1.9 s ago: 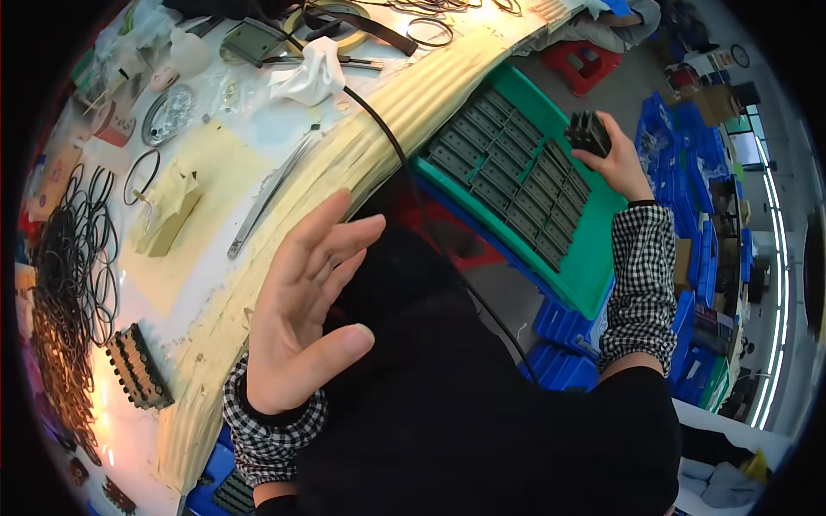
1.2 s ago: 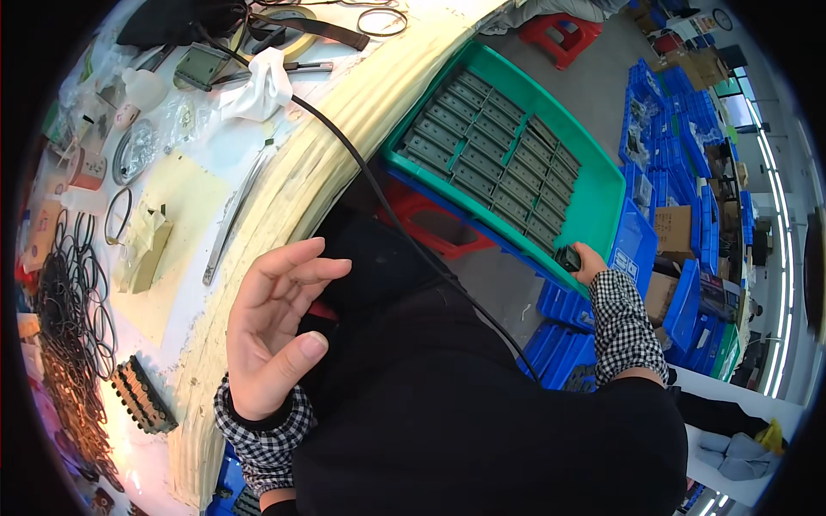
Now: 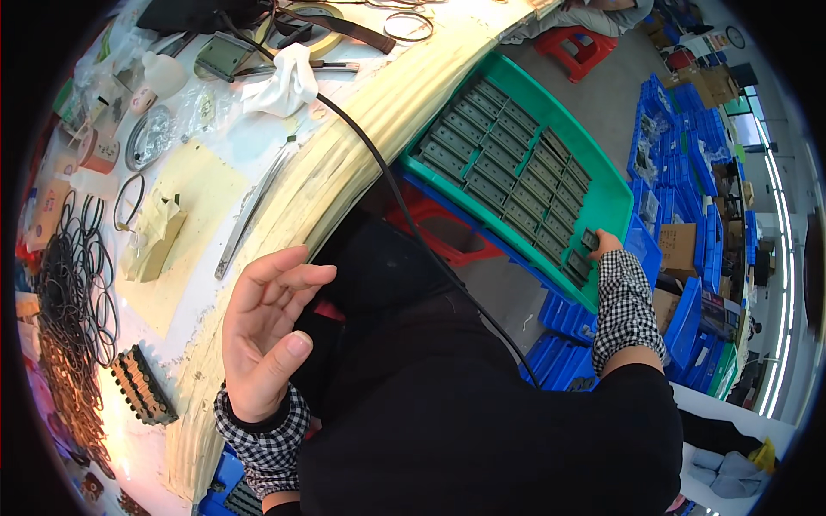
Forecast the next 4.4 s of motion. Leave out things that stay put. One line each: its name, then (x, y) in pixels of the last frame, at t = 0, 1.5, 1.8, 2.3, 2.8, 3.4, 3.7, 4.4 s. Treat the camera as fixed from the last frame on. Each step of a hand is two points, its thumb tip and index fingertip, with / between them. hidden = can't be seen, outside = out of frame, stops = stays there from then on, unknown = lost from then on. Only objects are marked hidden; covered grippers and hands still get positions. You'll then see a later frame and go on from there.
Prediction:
stack of dark green toy tank chassis: (130, 503) (129, 492) (131, 493) (144, 435) (147, 418) (161, 396) (142, 392) (131, 370)
left hand: (305, 341)/(294, 248) (134, 490)/(132, 511) (139, 492)/(135, 506) (164, 447)/(133, 445) (189, 433)/(146, 363) (145, 387)/(173, 339) (199, 426)/(124, 341) (169, 370)/(106, 359)
right hand: (589, 258)/(597, 234) (493, 50)/(490, 44) (470, 48)/(471, 38) (306, 146)/(273, 149) (172, 369)/(154, 424) (166, 339)/(141, 375) (162, 318)/(125, 359) (164, 335)/(78, 329)

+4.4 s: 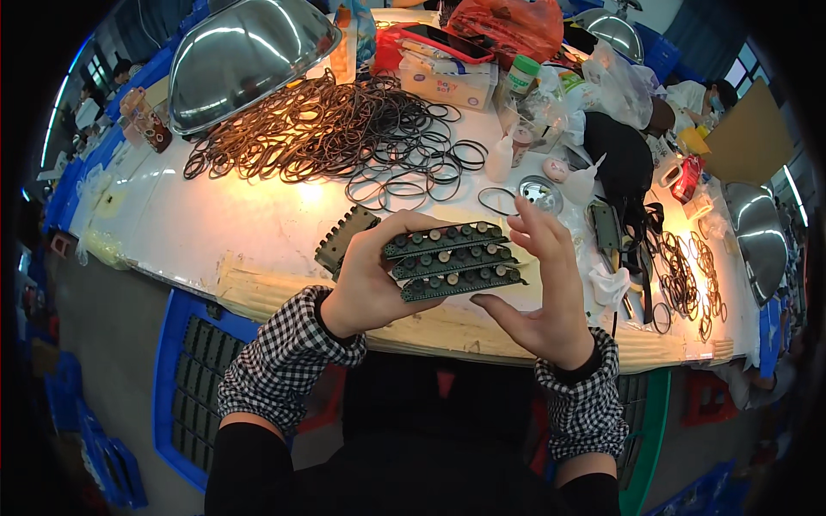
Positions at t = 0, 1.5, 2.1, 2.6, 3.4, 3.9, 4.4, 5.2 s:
stack of dark green toy tank chassis: (452, 261) (461, 256) (449, 254) (427, 251) (443, 272) stops
left hand: (451, 297)/(446, 228) (458, 287)/(458, 220) (448, 288)/(440, 223) (433, 273)/(425, 217) (445, 294)/(443, 243) (444, 292)/(442, 244) (442, 288)/(441, 237) (441, 288)/(441, 236)
right hand: (482, 289)/(507, 215) (489, 274)/(500, 213) (478, 281)/(493, 211) (531, 242)/(542, 218) (528, 236)/(521, 232) (539, 234)/(532, 232) (543, 243)/(543, 238) (537, 241)/(534, 236)

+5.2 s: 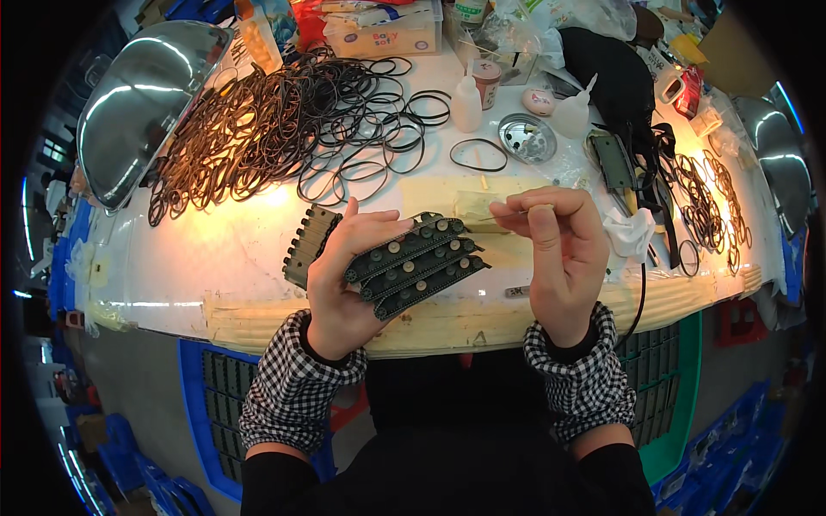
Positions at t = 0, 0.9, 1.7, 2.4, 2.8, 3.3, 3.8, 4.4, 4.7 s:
thin metal applicator needle: (498, 217) (475, 244) (506, 206) (509, 203) (498, 203) (453, 222) (450, 221) (498, 206) (505, 227)
right hand: (525, 213)/(521, 207) (512, 238)/(505, 234) (525, 212)/(530, 204) (529, 198)/(533, 190) (516, 201)/(521, 193) (480, 210)/(474, 207) (474, 212)/(471, 210) (523, 196)/(527, 192) (526, 215)/(523, 212)

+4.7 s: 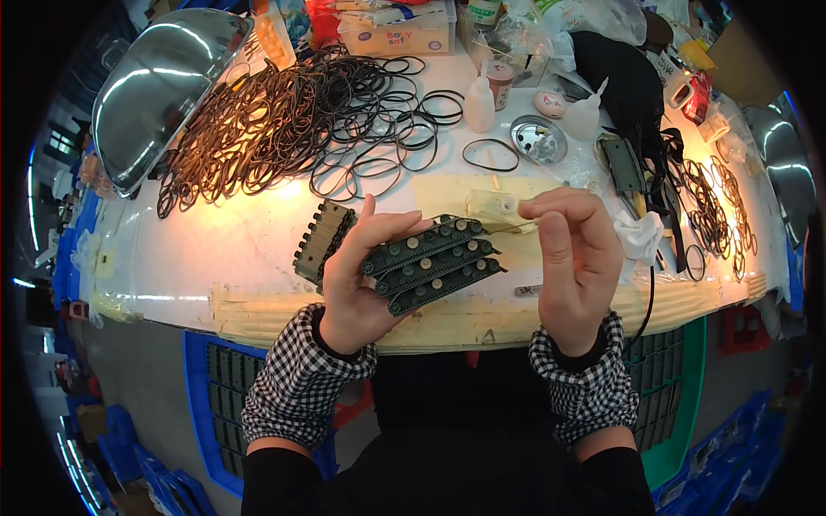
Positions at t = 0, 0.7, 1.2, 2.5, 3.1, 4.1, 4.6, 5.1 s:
thin metal applicator needle: (519, 226) (479, 237) (519, 202) (516, 203) (437, 217) (523, 197) (443, 230) (524, 192)
left hand: (440, 285)/(410, 213) (440, 285)/(407, 207) (434, 277)/(392, 200) (435, 275)/(385, 193) (446, 281)/(404, 202) (443, 279)/(393, 197) stops
right hand: (539, 215)/(537, 212) (497, 230)/(496, 225) (540, 198)/(545, 197) (538, 198)/(544, 195) (463, 221)/(466, 216) (542, 202)/(549, 199) (462, 239)/(467, 233) (545, 190)/(550, 188)

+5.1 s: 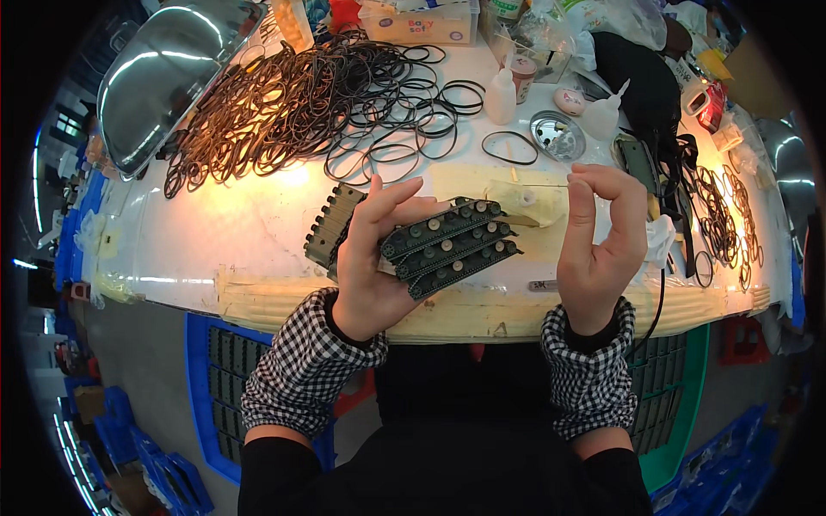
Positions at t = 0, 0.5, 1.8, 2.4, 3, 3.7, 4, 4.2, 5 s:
thin metal applicator needle: (545, 186) (517, 244) (515, 217) (445, 215) (455, 237) (529, 201) (532, 196) (549, 183) (457, 254)
right hand: (565, 186)/(571, 184) (528, 228)/(533, 226) (526, 210)/(534, 205) (465, 210)/(467, 208) (470, 227)/(476, 220) (555, 187)/(556, 188) (554, 183)/(559, 181) (571, 183)/(577, 185) (472, 241)/(476, 238)

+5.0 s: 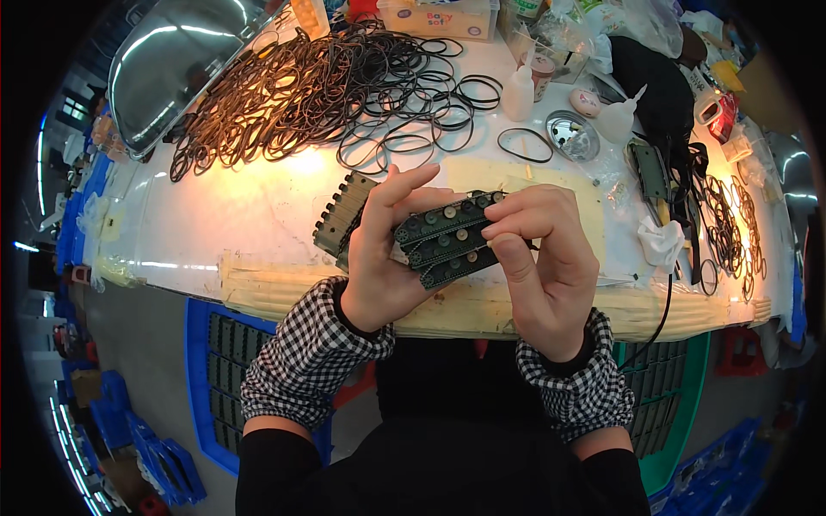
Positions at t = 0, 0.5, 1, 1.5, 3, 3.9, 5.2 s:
stack of dark green toy tank chassis: (462, 239) (464, 238) (475, 256) stops
thin metal applicator needle: (475, 248) (561, 192) (474, 223) (447, 227) (567, 192) (564, 187) (453, 273)
left hand: (473, 261)/(430, 166) (473, 261)/(429, 164) (483, 280)/(452, 180) (482, 274)/(454, 179) (477, 279)/(446, 169) (475, 284)/(447, 172) (477, 286)/(450, 174)
right hand: (490, 235)/(494, 233) (579, 190)/(588, 191) (499, 220)/(503, 212) (467, 218)/(471, 214) (600, 182)/(595, 184) (584, 179)/(591, 177) (467, 269)/(473, 258)

